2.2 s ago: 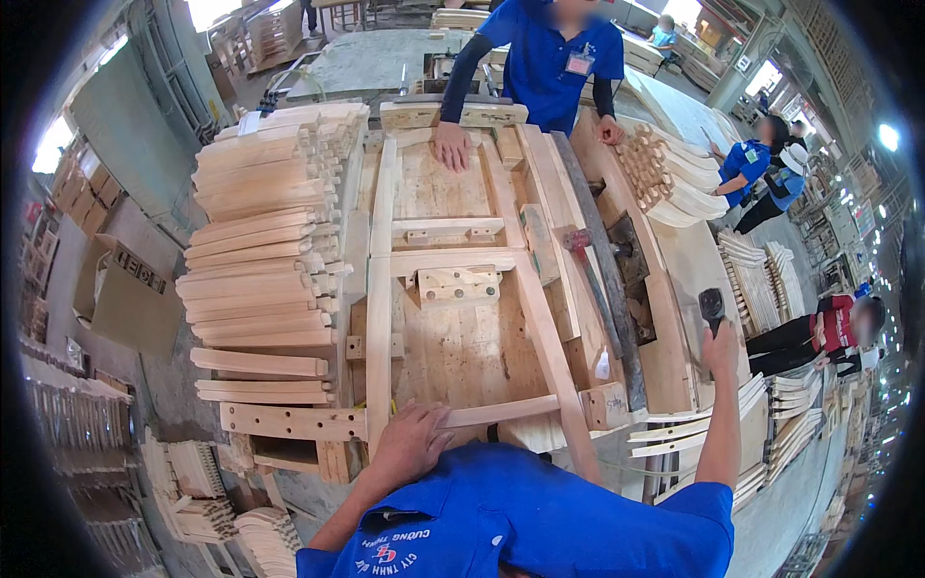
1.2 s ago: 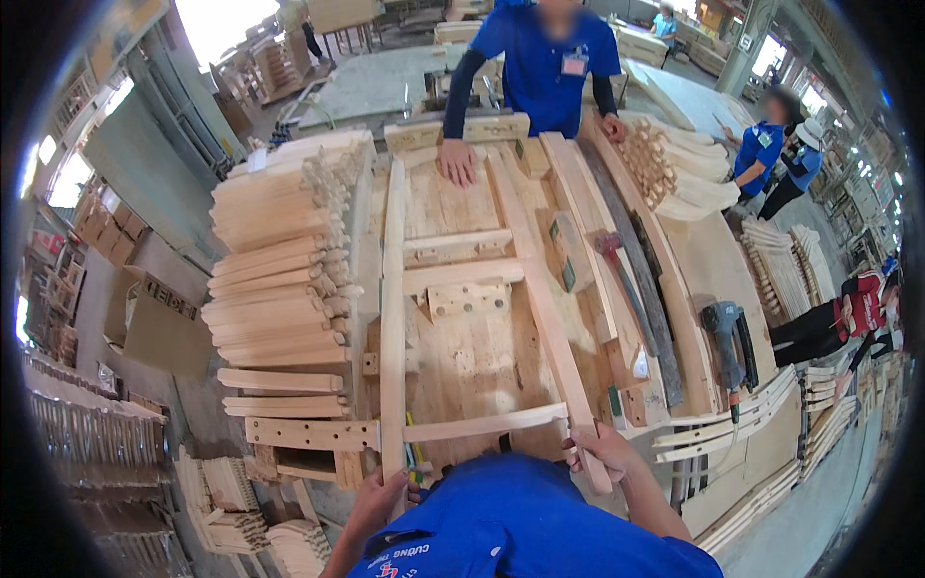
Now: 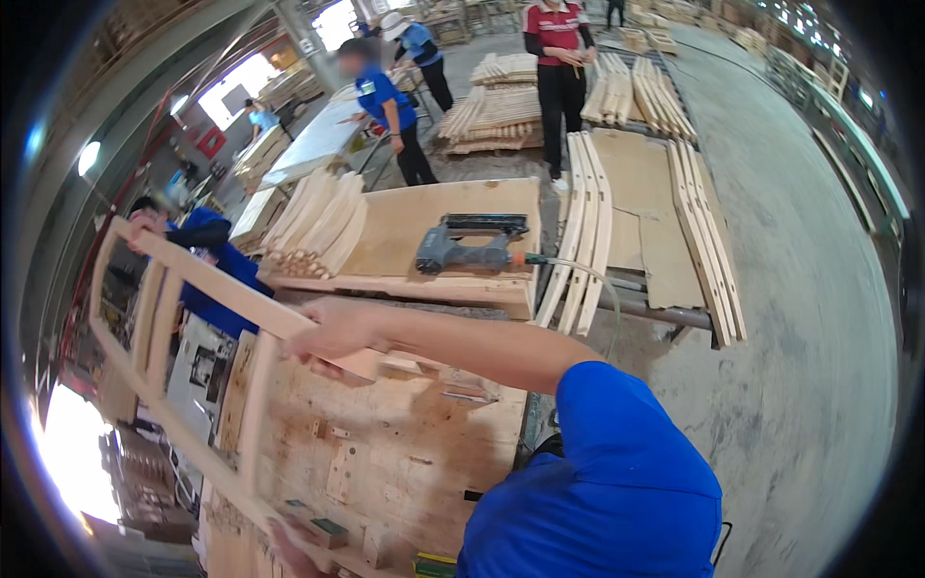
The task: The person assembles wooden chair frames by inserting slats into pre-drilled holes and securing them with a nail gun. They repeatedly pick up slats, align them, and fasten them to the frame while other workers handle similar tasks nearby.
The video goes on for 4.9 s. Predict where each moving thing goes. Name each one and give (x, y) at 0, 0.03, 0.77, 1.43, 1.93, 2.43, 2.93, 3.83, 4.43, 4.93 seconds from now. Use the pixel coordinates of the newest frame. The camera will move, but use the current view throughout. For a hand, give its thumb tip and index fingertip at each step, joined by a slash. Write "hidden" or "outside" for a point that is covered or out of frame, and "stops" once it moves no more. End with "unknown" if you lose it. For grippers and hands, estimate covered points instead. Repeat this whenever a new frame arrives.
assembled wooden chair frame: (171, 332) (170, 287) (177, 427) stops
long curved wooden rail: (600, 231) (600, 231) (600, 231) (615, 217) (633, 230) (616, 230) (616, 229) (625, 243) (559, 199) (335, 423)
long curved wooden rail: (691, 238) (691, 238) (691, 238) (691, 238) (691, 238) (689, 225) (692, 226) (670, 223) (646, 142) (416, 256)
left hand: (278, 519)/(283, 514) (258, 506)/(268, 502) (170, 292)/(178, 275) (617, 290)/(616, 285) (644, 301)/(633, 305) (603, 305)/(594, 298) (597, 314)/(594, 308) (607, 332)/(597, 315) (567, 376)/(524, 326) (456, 528)/(400, 507)
right hand: (292, 355)/(293, 341) (290, 341)/(293, 331) (636, 272)/(638, 280) (585, 315)/(579, 322) (630, 334)/(619, 346) (704, 312)/(713, 300) (707, 323)/(715, 301) (663, 292)/(663, 291) (666, 288)/(668, 274) (572, 374)/(558, 350)

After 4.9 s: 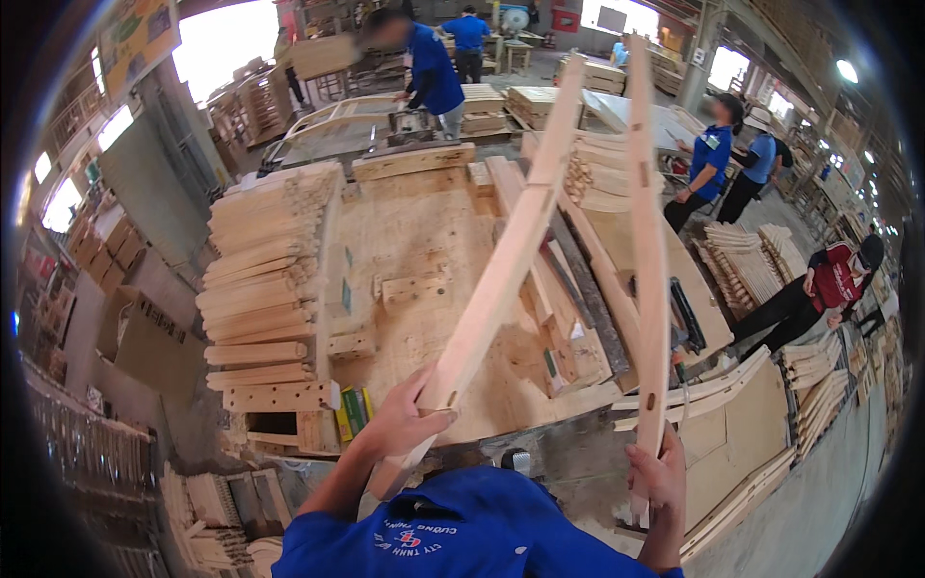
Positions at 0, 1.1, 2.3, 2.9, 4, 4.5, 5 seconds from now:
long curved wooden rail: (503, 275) (362, 313) (360, 316) (358, 308) (358, 303) (359, 292) (356, 288)
long curved wooden rail: (650, 275) (491, 280) (483, 252) stops
narrow wooden slat: hidden hidden hidden hidden (283, 199) (269, 180) (420, 227)
left hand: (452, 420)/(442, 363) (372, 415)/(366, 405) (364, 422)/(370, 430) (356, 412)/(360, 444) (361, 416)/(361, 426) (359, 428)/(357, 439) (356, 426)/(356, 438)
right hand: (629, 449)/(638, 428) (540, 412)/(557, 408) (401, 316)/(398, 298) (307, 202)/(312, 195) (332, 198)/(332, 202) (297, 201)/(301, 193) (437, 228)/(431, 224)

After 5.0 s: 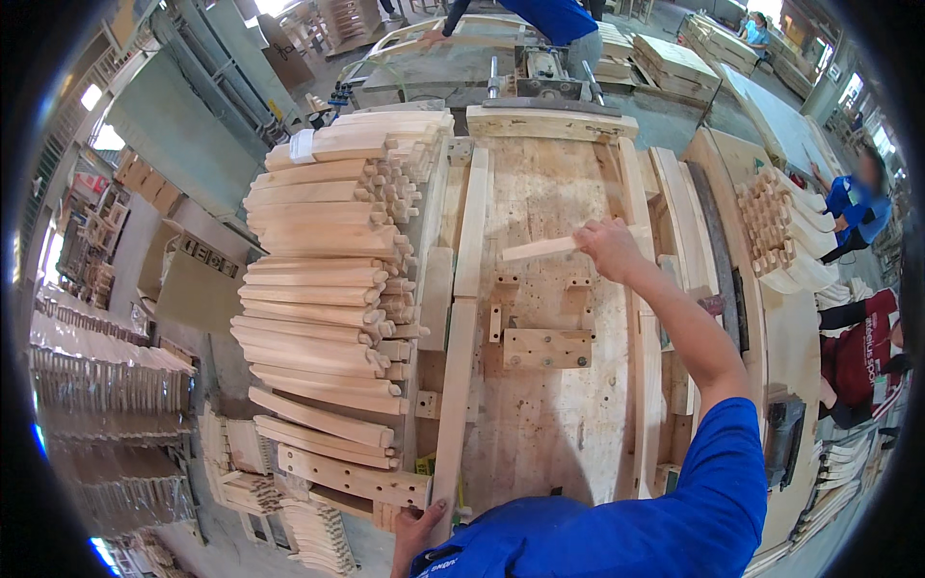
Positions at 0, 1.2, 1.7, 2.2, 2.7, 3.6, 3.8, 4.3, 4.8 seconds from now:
narrow wooden slat: (567, 244) (545, 266) stops
narrow wooden slat: hidden hidden hidden (316, 263) (302, 277) (541, 327) (473, 321) (319, 279) (319, 274)
left hand: (442, 505)/(437, 504) (443, 510)/(435, 505) (447, 517)/(435, 529) (427, 513)/(427, 514) (405, 478)/(405, 460) (512, 304)/(521, 300) (429, 292)/(442, 295) (269, 263)/(249, 266) (281, 270)/(286, 278)
right hand: (587, 249)/(580, 241) (560, 274)/(557, 263) (550, 278)/(546, 267) (414, 268)/(410, 248) (392, 270)/(388, 265) (627, 362)/(622, 351) (579, 355)/(572, 344) (435, 174)/(439, 180) (422, 147)/(427, 150)

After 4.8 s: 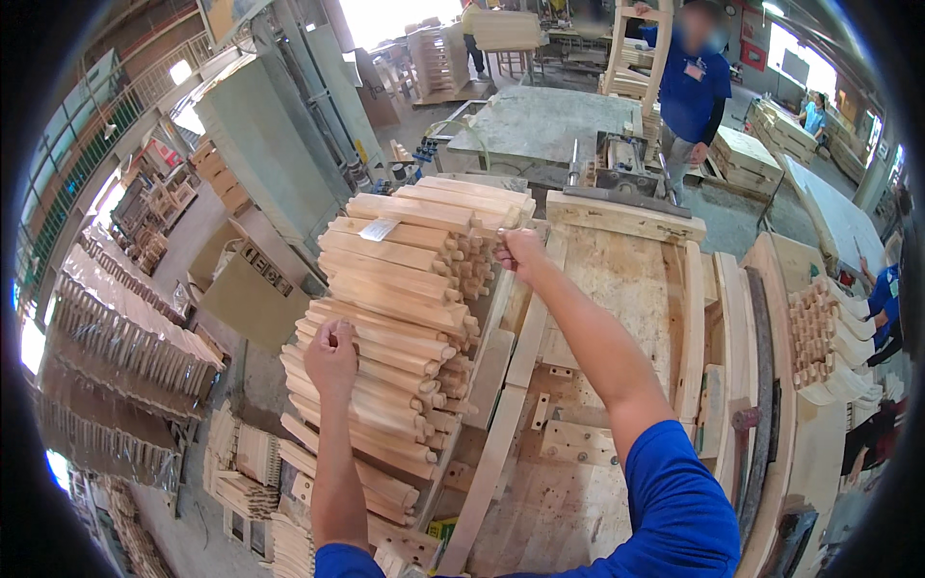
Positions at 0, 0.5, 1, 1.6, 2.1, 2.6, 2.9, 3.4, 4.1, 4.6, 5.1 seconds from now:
wide wooden slat: (470, 212) (672, 303) (607, 327) (626, 272) (594, 368) (601, 409) (598, 408) (587, 403) (596, 406) stops
slightly curved wooden slat: (354, 465) (354, 465) (354, 465) (354, 465) (354, 465) (354, 465) (354, 465) (354, 465) (341, 464) (397, 470) (568, 522)
left hand: (344, 317)/(346, 326) (466, 325)/(455, 301) (623, 325)/(630, 334) (548, 312)/(534, 288) (571, 316)/(561, 306) (602, 404)/(596, 392) (599, 403)/(593, 392) (590, 404)/(589, 396) (496, 568)/(494, 544) (392, 514)/(403, 484) (566, 568)/(578, 540)
right hand: (500, 228)/(504, 232) (755, 241)/(749, 245) (644, 380)/(658, 336) (642, 290)/(643, 265) (644, 393)/(640, 363) (619, 428)/(611, 404) (613, 430)/(606, 406) (596, 405)/(589, 387) (408, 472)/(416, 450) (495, 512)/(485, 510) (576, 516)/(576, 491)

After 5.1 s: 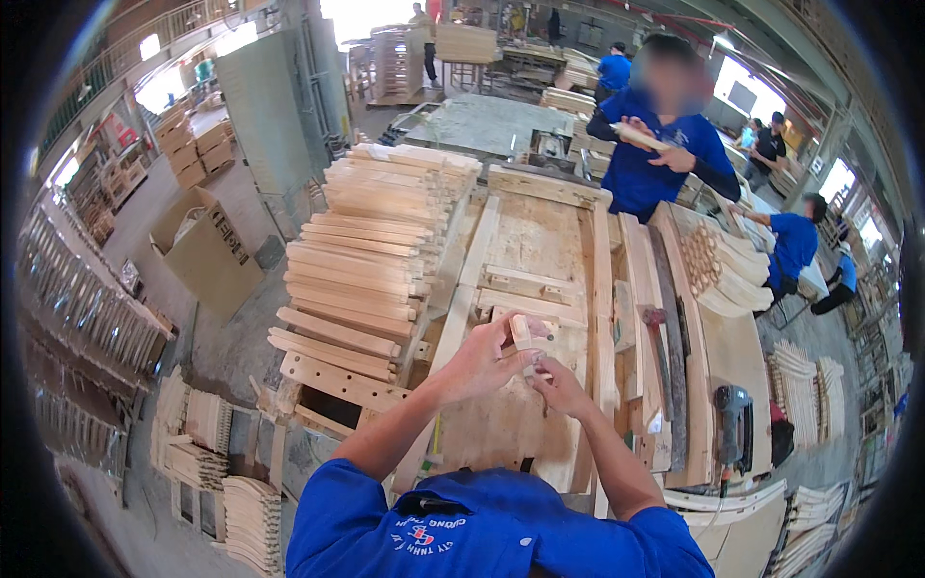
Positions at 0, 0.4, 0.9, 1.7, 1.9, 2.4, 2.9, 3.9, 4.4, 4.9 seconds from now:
long curved wooden rail: (604, 340) (604, 340) (604, 340) (604, 340) (604, 340) (604, 340) (604, 340) (604, 340) (596, 364) (595, 354)
slightly curved wooden slat: (526, 344) (535, 378) (548, 334) (503, 356) (497, 388) (503, 427) (507, 430) (518, 433) (528, 440) (530, 438)
left hand: (535, 354)/(538, 332) (542, 388)/(556, 362) (500, 353)/(506, 319) (470, 348)/(472, 349) (424, 378)/(424, 388) (421, 438)/(415, 455) (423, 441)/(415, 456) (508, 444)/(510, 433) stops
right hand: (528, 379)/(525, 358) (526, 374)/(522, 349) (559, 333)/(543, 336) (527, 380)/(537, 357) (524, 412)/(524, 389) (525, 443)/(527, 426) (523, 444)/(524, 426) (523, 449)/(534, 425) (575, 521)/(600, 518) (578, 497)/(597, 493)

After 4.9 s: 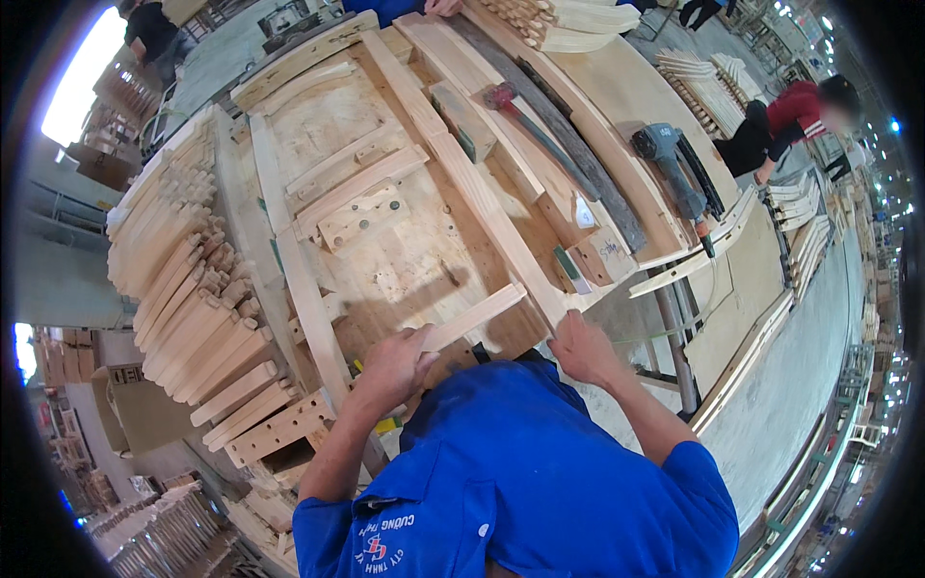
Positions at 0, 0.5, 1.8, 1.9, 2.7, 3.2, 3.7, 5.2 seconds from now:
slightly curved wooden slat: (454, 328) (451, 331) (454, 338) (454, 337) (420, 341) stops
left hand: (433, 357)/(428, 329) (434, 360)/(430, 331) (440, 365)/(438, 338) (439, 365)/(437, 340) (408, 176)/(387, 154) (408, 173)/(386, 153) (409, 174)/(387, 153) (368, 154)/(356, 147)
right hand: (553, 340)/(570, 320) (558, 349)/(575, 328) (562, 360)/(581, 335) (561, 359)/(580, 338) (563, 350)/(577, 330) (558, 336)/(578, 321) (566, 339)/(580, 321) (567, 345)/(587, 324)

